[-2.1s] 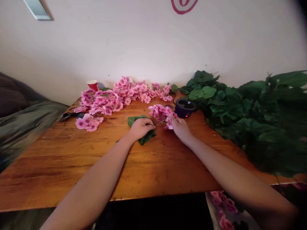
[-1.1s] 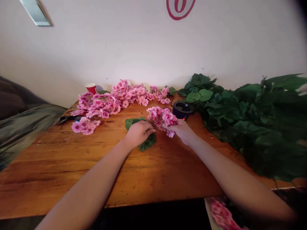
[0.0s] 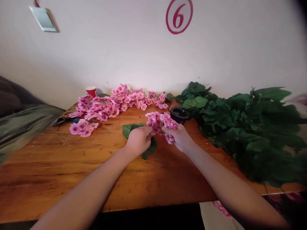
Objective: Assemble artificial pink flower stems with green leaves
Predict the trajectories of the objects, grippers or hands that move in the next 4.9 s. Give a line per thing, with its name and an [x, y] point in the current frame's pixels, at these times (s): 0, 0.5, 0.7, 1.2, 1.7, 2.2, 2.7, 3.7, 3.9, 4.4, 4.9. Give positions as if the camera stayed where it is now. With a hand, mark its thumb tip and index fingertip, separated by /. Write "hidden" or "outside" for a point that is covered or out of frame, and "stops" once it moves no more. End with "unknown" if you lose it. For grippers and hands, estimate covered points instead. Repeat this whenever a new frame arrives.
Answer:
pink flower stem with green leaves: [151, 129] [150, 130] [150, 130] [150, 129] [153, 131] [158, 130] [159, 130] [160, 128] [160, 127] [158, 129] [157, 129]
left hand: [151, 134]/[149, 139] [149, 135]/[149, 139] [149, 135]/[149, 139] [149, 135]/[150, 140] [152, 136]/[153, 140] [155, 133]/[154, 138] [157, 136]/[157, 137] [155, 133]/[158, 133] [156, 133]/[157, 134] [154, 134]/[155, 134] [155, 135]/[153, 136]
right hand: [161, 128]/[166, 130] [160, 129]/[165, 132] [160, 129]/[165, 133] [159, 131]/[163, 134] [157, 132]/[163, 138] [164, 126]/[168, 129] [163, 126]/[170, 132] [164, 127]/[172, 133] [164, 126]/[172, 131] [163, 125]/[168, 131] [160, 127]/[162, 132]

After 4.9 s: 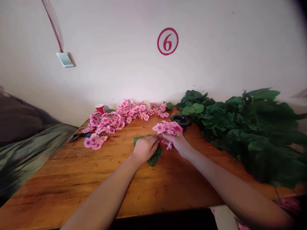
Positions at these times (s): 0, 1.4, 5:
pink flower stem with green leaves: [160, 137] [148, 123] [153, 121]
left hand: [159, 142]/[157, 143] [145, 129]/[142, 130] [147, 142]/[154, 138]
right hand: [162, 134]/[165, 139] [151, 155]/[151, 154] [158, 148]/[158, 150]

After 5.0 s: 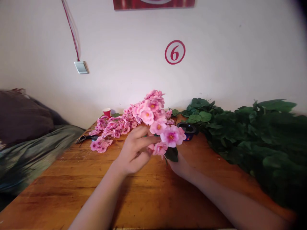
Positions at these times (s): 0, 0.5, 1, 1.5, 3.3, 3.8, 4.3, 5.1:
pink flower stem with green leaves: [159, 128] [150, 132] [155, 128] [154, 127] [156, 125] [147, 130] [145, 135] [149, 160]
left hand: [154, 149]/[162, 146] [144, 133]/[144, 131] [136, 128]/[143, 124] [147, 138]/[147, 126] [162, 146]/[167, 139] [148, 135]/[143, 148] [149, 133]/[151, 129] [153, 143]/[157, 148]

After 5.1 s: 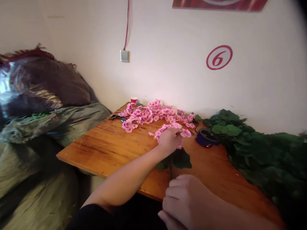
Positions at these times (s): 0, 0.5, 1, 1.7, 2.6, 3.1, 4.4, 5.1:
pink flower stem with green leaves: [172, 148] [172, 152] [173, 156] [176, 153] stops
small pink blossom: [151, 134] [156, 128] [162, 121] [192, 138] stops
right hand: [162, 211]/[171, 215] [149, 136]/[147, 138] [162, 120]/[158, 120] [191, 139]/[192, 135] [190, 140]/[189, 143] [191, 140]/[191, 147] stops

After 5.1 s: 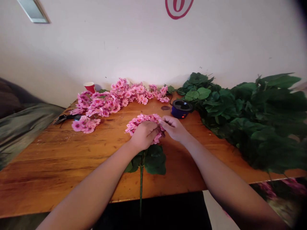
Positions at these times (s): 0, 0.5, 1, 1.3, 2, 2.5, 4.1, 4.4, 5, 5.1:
pink flower stem with green leaves: [145, 144] [145, 145] [147, 142] [147, 142] [146, 144] [147, 144] [127, 121] [127, 111] [145, 74] [158, 57]
left hand: [160, 128]/[155, 136] [160, 129]/[155, 137] [160, 126]/[157, 134] [161, 126]/[159, 133] [161, 127]/[161, 133] [162, 127]/[159, 134] [116, 100]/[122, 105] [118, 104]/[121, 102] [120, 110]/[121, 112] [122, 110]/[124, 113]
right hand: [158, 121]/[162, 128] [157, 124]/[161, 130] [160, 122]/[163, 127] [161, 123]/[163, 127] [159, 124]/[162, 128] [160, 124]/[163, 127] [151, 146]/[150, 141] [150, 126]/[155, 133] [170, 110]/[167, 115] [185, 103]/[180, 109]

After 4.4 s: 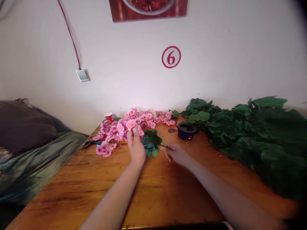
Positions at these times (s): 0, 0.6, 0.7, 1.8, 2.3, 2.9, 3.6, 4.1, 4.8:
pink flower stem with green leaves: [141, 135] [154, 109] [161, 100] hidden hidden hidden hidden hidden hidden
green leaf stem without flowers: hidden hidden hidden hidden hidden [278, 122] [284, 94] [184, 94] [160, 147]
left hand: [136, 130]/[137, 129] [136, 135]/[137, 136] [137, 134]/[139, 137] [151, 136]/[150, 141] [149, 137]/[148, 142] [149, 137]/[148, 142] [149, 137]/[148, 143] [136, 133]/[140, 137] [149, 137]/[150, 138]
right hand: [161, 148]/[166, 154] [175, 133]/[174, 138] [184, 128]/[182, 132] [248, 124]/[239, 128] unknown

